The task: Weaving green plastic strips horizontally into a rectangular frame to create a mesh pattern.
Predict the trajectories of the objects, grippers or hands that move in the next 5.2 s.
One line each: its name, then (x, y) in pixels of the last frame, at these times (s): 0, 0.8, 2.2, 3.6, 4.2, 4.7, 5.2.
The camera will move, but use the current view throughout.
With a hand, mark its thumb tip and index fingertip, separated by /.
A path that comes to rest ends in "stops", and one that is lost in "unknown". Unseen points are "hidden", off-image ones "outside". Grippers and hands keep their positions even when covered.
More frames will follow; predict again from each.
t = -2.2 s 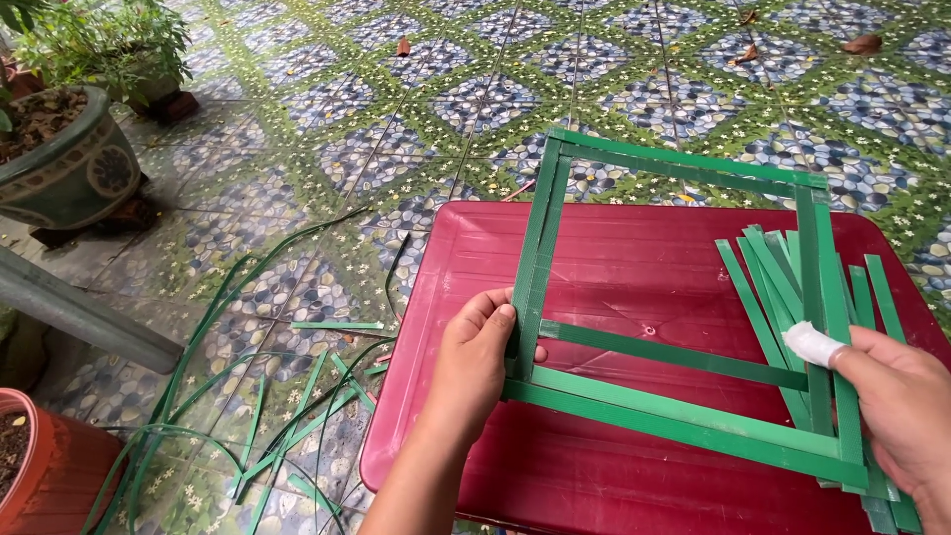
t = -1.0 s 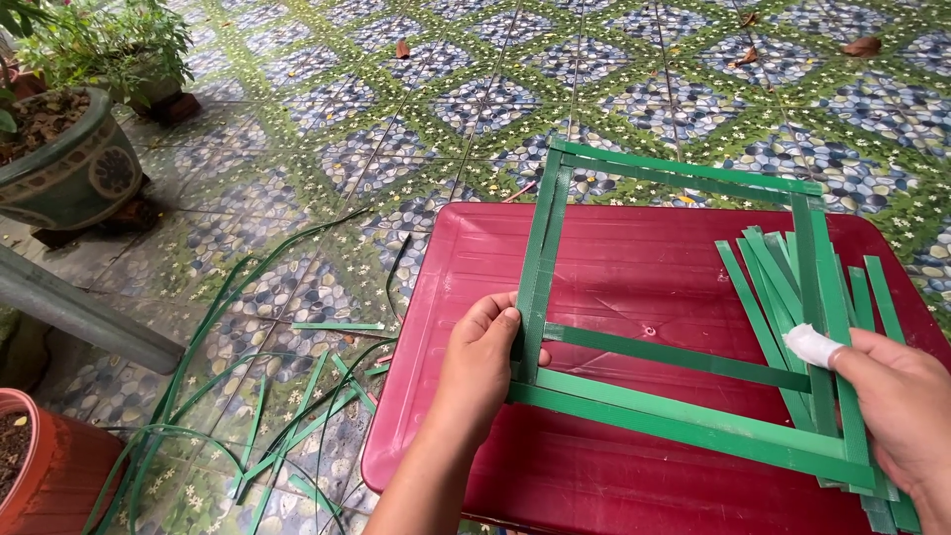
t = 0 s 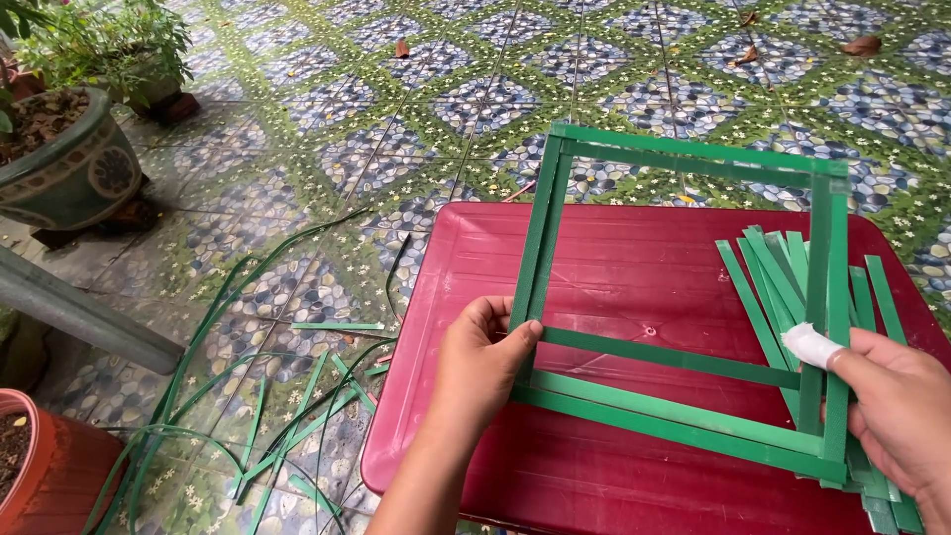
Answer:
square frame of green plastic strips: (684, 294) (671, 287) (585, 343) (582, 346) (574, 350) stops
dark green plastic strip: (669, 357) (650, 356) (572, 392) (570, 397) (561, 403) stops
left hand: (536, 326)/(527, 316) (522, 321)/(512, 301) (662, 419)/(672, 391) (664, 424)/(673, 394) (674, 437)/(676, 374) stops
right hand: (827, 351)/(840, 335) (802, 345)/(775, 332) (716, 383)/(689, 363) (716, 387)/(690, 364) (704, 391)/(678, 367) stops

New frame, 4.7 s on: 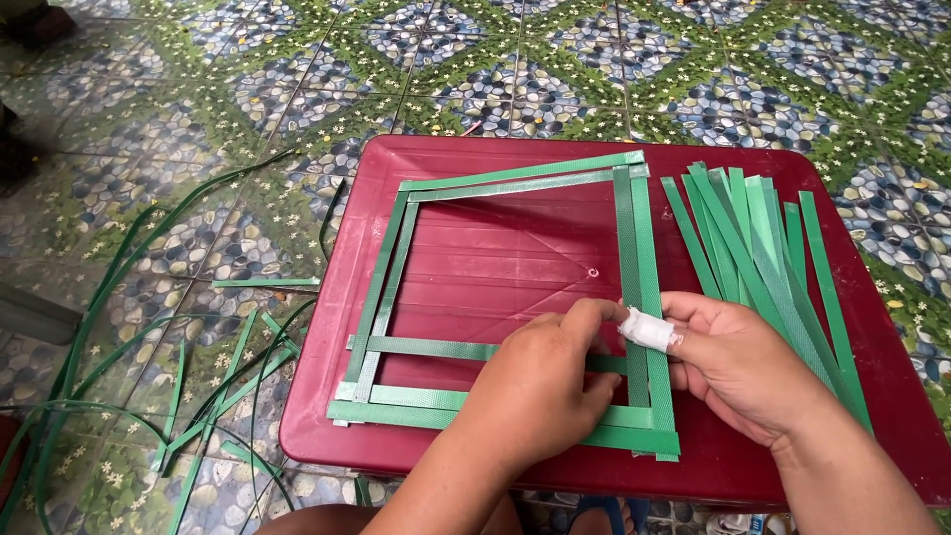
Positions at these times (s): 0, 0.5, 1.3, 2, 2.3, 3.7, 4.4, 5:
square frame of green plastic strips: (510, 296) (508, 296) (509, 294) (508, 293) (506, 298) (548, 284) (595, 163) (584, 164)
dark green plastic strip: (493, 354) (492, 353) (490, 352) (488, 352) (515, 358) (555, 336) (586, 260) (581, 257)
left hand: (610, 381)/(615, 315) (610, 379)/(616, 317) (607, 373)/(616, 320) (602, 368)/(607, 318) (607, 366)/(626, 316) (409, 297)/(395, 304) (455, 253)/(448, 245) (445, 251)/(424, 281)
right hand: (642, 331)/(618, 309) (639, 330)/(615, 311) (652, 324)/(635, 291) (647, 323)/(628, 297) (647, 326)/(630, 300) (693, 298)/(690, 270) (745, 255)/(705, 242) (717, 282)/(685, 297)

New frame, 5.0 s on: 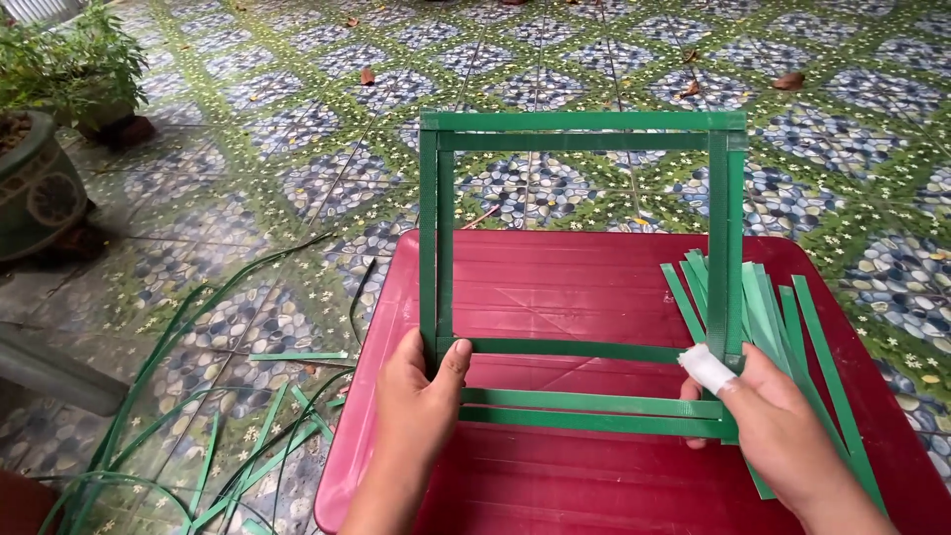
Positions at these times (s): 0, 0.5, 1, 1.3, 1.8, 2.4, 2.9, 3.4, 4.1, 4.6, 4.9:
square frame of green plastic strips: (581, 270) (560, 258) (557, 254) (559, 257) (549, 315) (550, 408) (549, 422) stops
dark green plastic strip: (582, 349) (578, 330) (576, 324) (575, 324) (549, 353) (557, 453) (564, 466) stops
bright green plastic strip: hidden hidden hidden hidden hidden hidden hidden (754, 380) (570, 399) (578, 393) (597, 390)
left hand: (465, 342)/(447, 368) (453, 338)/(452, 349) (449, 335)/(447, 348) (446, 335)/(444, 350) (417, 353)/(429, 372) (398, 454)/(400, 496) (400, 366)/(386, 405) (413, 355)/(416, 383) (416, 369)/(411, 387) (417, 375)/(412, 388) (426, 383)/(408, 384)
right hand: (711, 370)/(684, 383) (726, 357)/(736, 321) (712, 372)/(743, 312) (714, 374)/(734, 314) (695, 382)/(690, 339) (712, 462)/(701, 463) (775, 410)/(796, 399) (776, 415)/(781, 419) (690, 415)/(666, 405) (698, 406)/(674, 390) (723, 395)/(701, 384)

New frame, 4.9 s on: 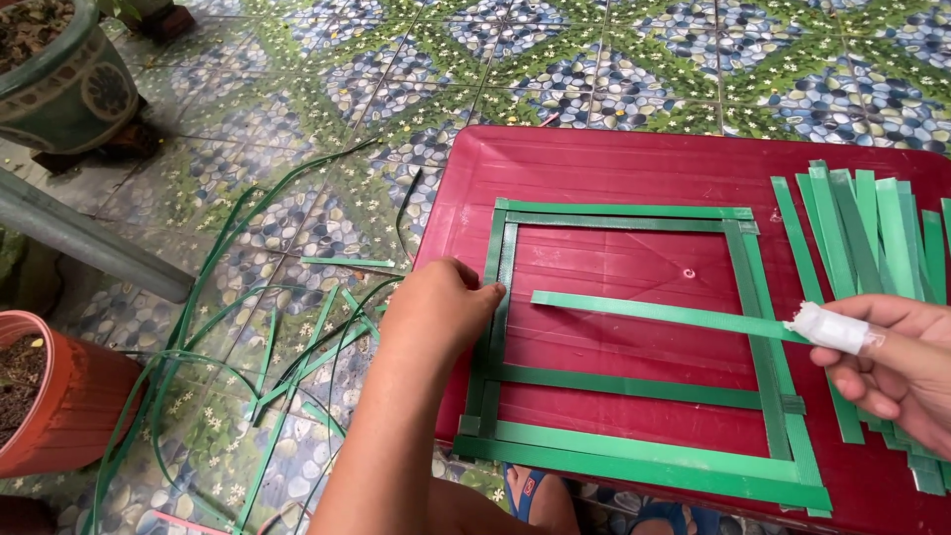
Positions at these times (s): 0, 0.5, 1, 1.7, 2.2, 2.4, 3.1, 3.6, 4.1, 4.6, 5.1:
square frame of green plastic strips: (630, 342) (628, 336) (628, 336) (628, 336) (628, 336) (628, 336) (628, 336) (628, 336) (627, 337) (621, 324) (611, 326)
dark green plastic strip: (636, 389) (636, 389) (636, 389) (636, 389) (636, 389) (636, 389) (636, 389) (636, 389) (689, 391) (639, 379) (632, 380)
bright green plastic strip: (676, 315) (669, 314) (643, 347) (599, 326) (594, 327) (594, 327) (725, 472) (730, 466) (708, 417) (629, 321) (632, 322)
left hand: (496, 288)/(473, 289) (530, 248)/(527, 251) (678, 360)/(673, 337) (632, 340)/(640, 310) (626, 337)/(627, 310) (625, 337)/(629, 311) (723, 534)/(684, 468) (705, 499)/(679, 464) (750, 492)/(666, 432) (659, 330)/(670, 303) (658, 327)/(666, 320)
right hand: (840, 331)/(810, 318) (855, 337)/(827, 318) (783, 333)/(770, 318) (854, 307)/(824, 307) (849, 340)/(823, 355) (852, 355)/(825, 367) (857, 360)/(831, 368) (853, 360)/(828, 359) (823, 333)/(792, 345) (825, 337)/(787, 332) (825, 334)/(779, 333)

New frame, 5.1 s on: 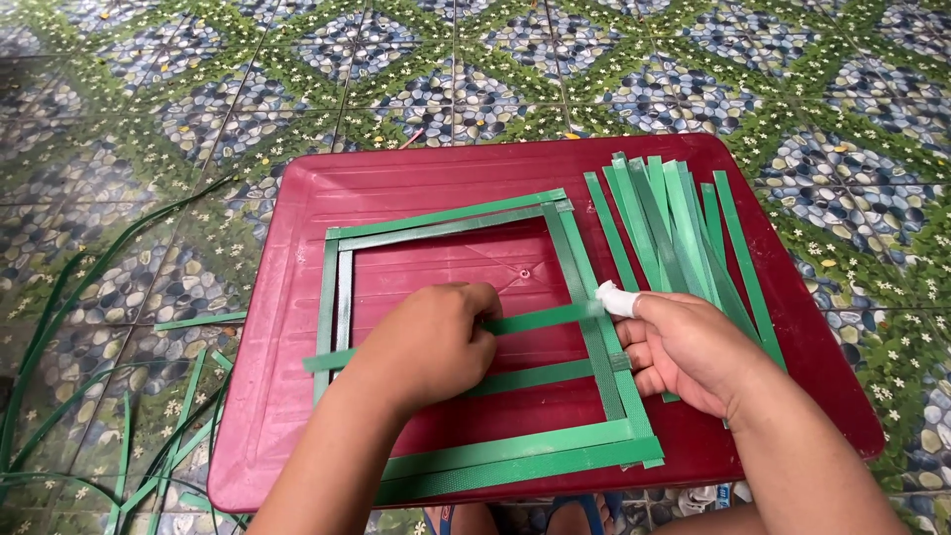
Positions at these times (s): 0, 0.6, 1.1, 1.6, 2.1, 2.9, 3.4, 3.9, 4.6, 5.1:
square frame of green plastic strips: (465, 334) (468, 326) (464, 326) (465, 327) (459, 332) (460, 327) (476, 326) (477, 314) (466, 300) (471, 300)
dark green plastic strip: (490, 383) (489, 377) (488, 376) (489, 379) (483, 385) (475, 377) (487, 378) (488, 366) (475, 357) (477, 358)
bright green plastic strip: (461, 333) (470, 321) (450, 312) (452, 348) (441, 346) (456, 328) (473, 321) (477, 303) (467, 292) (469, 291)
left hand: (481, 334)/(494, 323) (523, 301)/(543, 286) (550, 284)/(536, 298) (560, 296)/(562, 300) (550, 303)/(552, 310) (483, 257)/(480, 237) (319, 354)/(312, 320) (331, 314)/(325, 299) (297, 289)/(312, 270) (299, 295)/(310, 270)
right hand: (633, 304)/(603, 310) (620, 290)/(594, 303) (623, 304)/(598, 299) (612, 305)/(590, 300) (608, 310)/(586, 307) (609, 311)/(588, 301) (615, 305)/(598, 292) (626, 300)/(607, 288) (626, 295)/(609, 282) (629, 297)/(613, 280)

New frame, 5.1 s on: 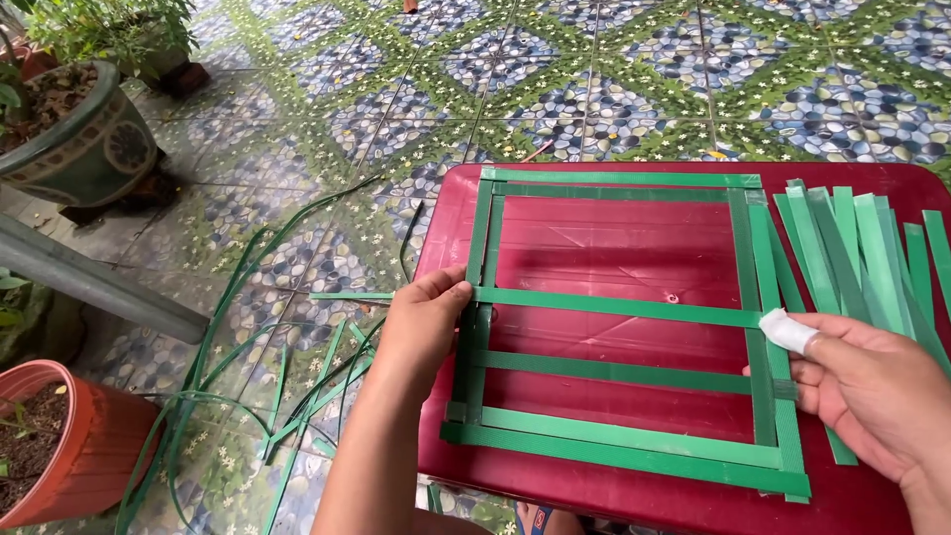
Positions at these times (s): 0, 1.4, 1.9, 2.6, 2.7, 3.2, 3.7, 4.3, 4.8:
right hand: (801, 339)/(779, 318) (803, 334)/(779, 317) (801, 327)/(780, 315) (802, 335)/(785, 316) (800, 334)/(783, 316) (803, 326)/(776, 312) stops

